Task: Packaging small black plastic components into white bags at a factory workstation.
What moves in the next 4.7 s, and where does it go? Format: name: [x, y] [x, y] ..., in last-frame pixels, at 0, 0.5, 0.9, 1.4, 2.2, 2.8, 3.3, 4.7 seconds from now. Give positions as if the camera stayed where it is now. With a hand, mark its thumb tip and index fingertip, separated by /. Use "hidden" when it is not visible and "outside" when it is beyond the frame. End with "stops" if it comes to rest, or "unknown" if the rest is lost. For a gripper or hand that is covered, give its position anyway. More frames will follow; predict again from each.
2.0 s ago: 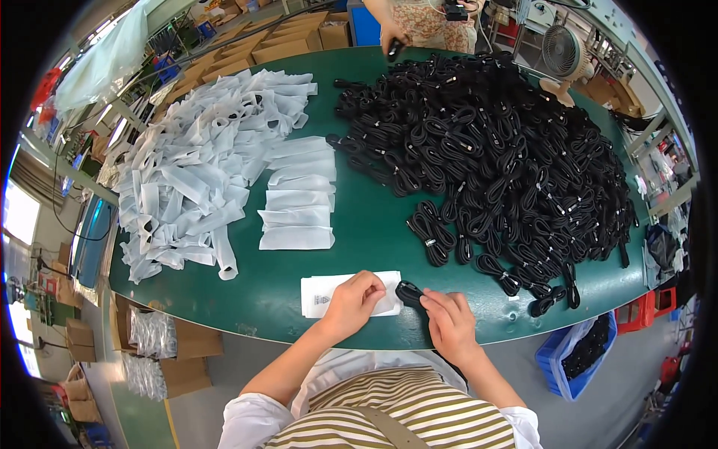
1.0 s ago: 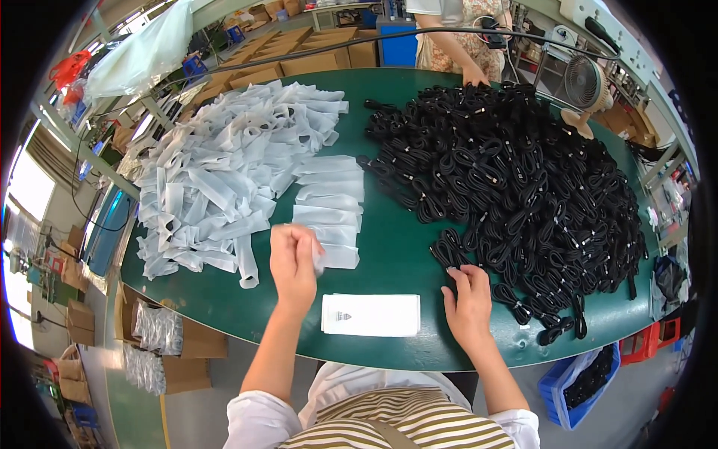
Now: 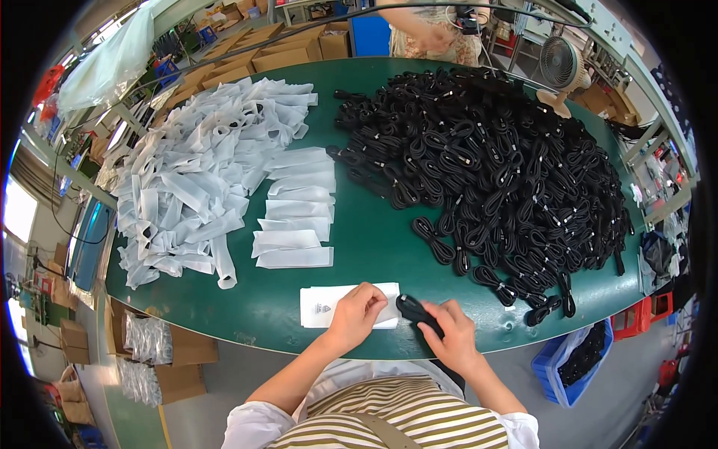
white translucent bag: [350, 305] [356, 300] [363, 294] [339, 280] [297, 222] [297, 222] [297, 222] hidden
coiled black cable: [432, 240] [432, 240] [432, 240] [432, 240] [427, 253] [413, 318] [413, 325] hidden
white translucent bag: hidden hidden hidden hidden [349, 304] [349, 305] [365, 288] hidden
left hand: [382, 302]/[380, 301] [387, 315]/[386, 313] [389, 322]/[390, 321] [328, 260]/[329, 265] [391, 313]/[391, 302] [384, 309]/[380, 306] [392, 322]/[403, 311] [301, 234]/[309, 211]
right hand: [424, 324]/[428, 303] [423, 332]/[410, 318] [411, 332]/[406, 316] [403, 297]/[402, 279] [434, 261]/[435, 246] [425, 325]/[418, 313] [404, 315]/[410, 307] [312, 113]/[314, 89]

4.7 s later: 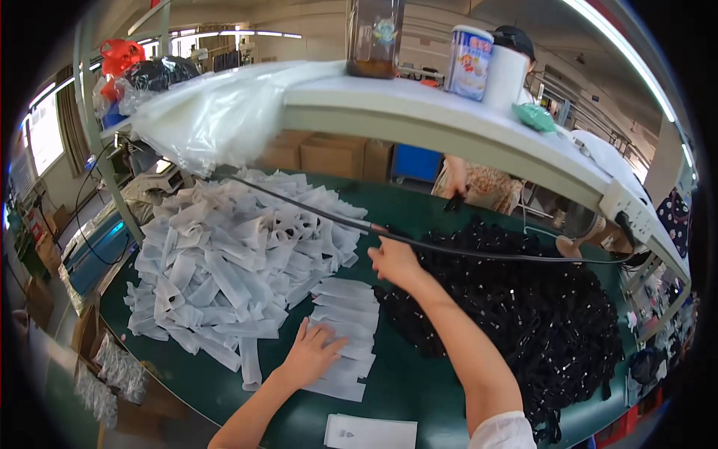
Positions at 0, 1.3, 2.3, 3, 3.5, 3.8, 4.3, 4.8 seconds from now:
coiled black cable: hidden hidden [414, 329] [410, 358] [440, 436] [422, 448] [418, 432] hidden
white translucent bag: [371, 433] [371, 433] [371, 433] [371, 433] [371, 433] [374, 433] [391, 436] [325, 373]
left hand: [330, 359]/[344, 342] [344, 373]/[346, 346] [379, 428]/[383, 417] [396, 443]/[400, 435] [397, 437]/[397, 435] [395, 439]/[395, 435] [403, 434]/[401, 433] [329, 360]/[325, 360]
right hand: [370, 252]/[375, 227] [406, 329]/[412, 318] [414, 343]/[417, 331] [422, 361]/[422, 354] [442, 448]/[448, 434] outside/[429, 446] [422, 445]/[422, 433] [417, 391]/[408, 376]

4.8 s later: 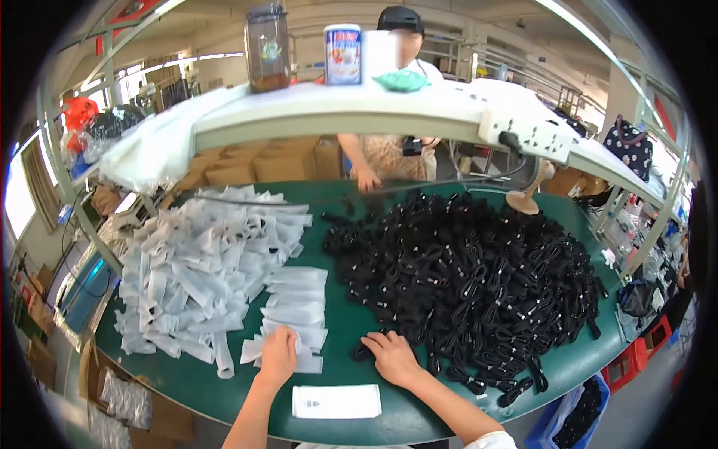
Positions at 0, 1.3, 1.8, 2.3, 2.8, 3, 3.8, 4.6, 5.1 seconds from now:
white translucent bag: [298, 364] [303, 352] [301, 350] [299, 346] [299, 346] [299, 346] hidden hidden hidden
coiled black cable: [368, 348] [336, 345] [371, 340] [399, 387] [391, 400] [391, 401] hidden hidden hidden
white translucent bag: [337, 401] [337, 401] [337, 401] [336, 400] [335, 398] [336, 399] [320, 376] [286, 322] [286, 322]
coiled black cable: hidden hidden hidden hidden hidden hidden hidden [427, 360] [405, 387]
left hand: [289, 334]/[285, 334] [299, 363]/[287, 329] [298, 359]/[288, 334] [373, 400]/[372, 397] [363, 395]/[362, 395] [361, 398]/[360, 396] [306, 360]/[304, 365] [360, 392]/[359, 385] [369, 405]/[367, 401]
right hand: [381, 356]/[367, 342] [328, 350]/[336, 341] [364, 349]/[370, 339] [399, 392]/[400, 382] [397, 406]/[395, 393] [400, 407]/[395, 395] [375, 389]/[380, 369] [424, 366]/[430, 355] [404, 391]/[402, 373]

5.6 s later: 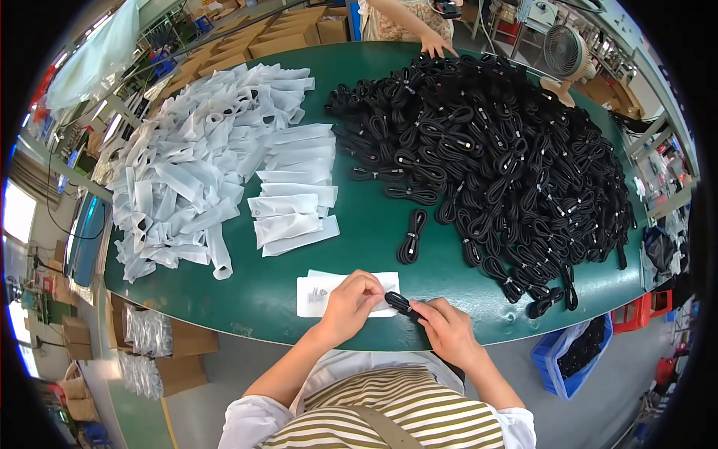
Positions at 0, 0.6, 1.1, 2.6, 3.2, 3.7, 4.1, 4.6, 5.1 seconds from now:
white translucent bag: [348, 293] [332, 285] [279, 262] [285, 260] stops
coiled black cable: [412, 236] [412, 236] [401, 239] [323, 271] hidden hidden hidden hidden hidden
white translucent bag: hidden [349, 293] [349, 293] [327, 278] [239, 245] [272, 237] stops
coiled black cable: [411, 194] [411, 194] [411, 194] [411, 194] [407, 205] [423, 238] [417, 301] [408, 305] hidden
white translucent bag: hidden hidden hidden [348, 294] [348, 294] [348, 294] [347, 293] [348, 295] [243, 234]
left hand: [380, 300]/[376, 295] [319, 268]/[310, 269] [324, 243]/[321, 233] [309, 268]/[310, 271] [255, 215]/[253, 220] [387, 298]/[387, 286] [381, 296]/[378, 293] [382, 304]/[383, 303] [241, 218]/[242, 224]
right hand: [425, 317]/[416, 301] [405, 277]/[394, 259] [419, 245]/[405, 229] [398, 266]/[392, 248] [413, 212]/[414, 196] [429, 242]/[422, 239] [422, 306]/[422, 290] [404, 307]/[402, 289] [510, 283]/[521, 267]

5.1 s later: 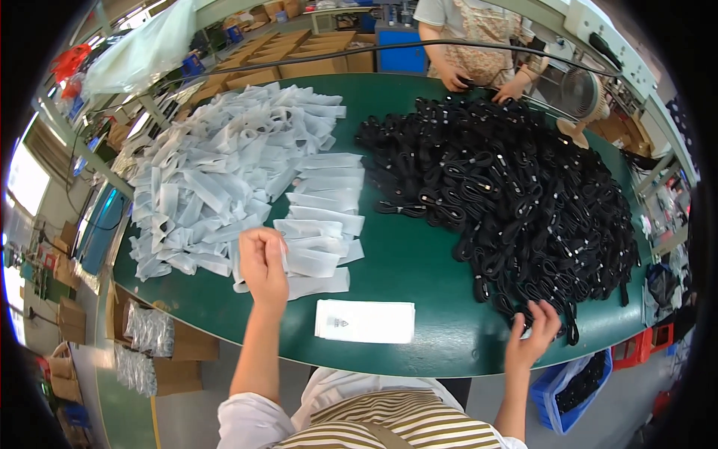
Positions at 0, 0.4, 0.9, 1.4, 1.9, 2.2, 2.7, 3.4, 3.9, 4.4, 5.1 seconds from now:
white translucent bag: [316, 284] [322, 279] [321, 247] [322, 246] [322, 246] [322, 246] [322, 246] hidden hidden hidden hidden
white translucent bag: [275, 254] [310, 242] [308, 223] [303, 210] [303, 210] [303, 210] [303, 210] hidden hidden hidden hidden
coiled black cable: hidden hidden [485, 315] [480, 306] [428, 331] [427, 335] [422, 333] hidden hidden hidden hidden
white translucent bag: [365, 321] [365, 321] [365, 321] [365, 321] [364, 320] [365, 319] [377, 324] [318, 254] [324, 257] stops
coiled black cable: hidden hidden hidden hidden [461, 273] [461, 273] [461, 273] [467, 270] [449, 292] [423, 334] [416, 328]
left hand: [273, 238]/[272, 244] [329, 253]/[321, 223] [318, 265]/[317, 221] [367, 305]/[370, 286] [396, 325]/[395, 322] [394, 326]/[392, 323] [397, 329]/[396, 329] [345, 243]/[343, 237] [402, 323]/[399, 319] [394, 318]/[392, 315] [400, 320]/[399, 315]
right hand: [517, 318]/[528, 304] [522, 321]/[547, 307] [522, 314]/[544, 299] [482, 315]/[484, 295] [430, 340]/[432, 318] [433, 346]/[430, 326] [418, 336]/[419, 318] [452, 287]/[456, 272] [456, 304]/[458, 290] [437, 342]/[429, 330] [400, 329]/[408, 311]

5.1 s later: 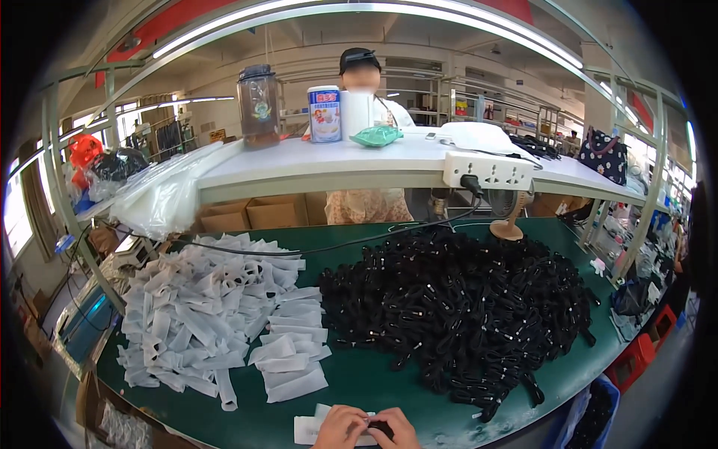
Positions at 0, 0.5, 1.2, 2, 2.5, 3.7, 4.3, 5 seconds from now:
white translucent bag: [340, 421] [343, 415] [302, 384] [307, 391] stops
coiled black cable: hidden hidden [422, 365] [396, 404] [400, 429] [373, 426] hidden hidden
white translucent bag: hidden hidden [335, 428] [335, 428] [336, 432] [353, 430] [295, 367] [291, 367]
coiled black cable: hidden hidden hidden hidden hidden hidden [439, 364] [401, 430]
left hand: [365, 425]/[363, 421] [346, 416]/[343, 405] [298, 384]/[296, 367] [369, 436]/[369, 426] [370, 435]/[366, 431] [358, 425]/[352, 425] [313, 359]/[311, 354] [367, 433]/[364, 431]
right hand: [367, 432]/[371, 418] [342, 423]/[343, 401] [397, 384]/[406, 374] [405, 414]/[410, 410] [413, 436]/[412, 431] [382, 436]/[382, 417] [433, 371]/[440, 364] [407, 431]/[404, 427]

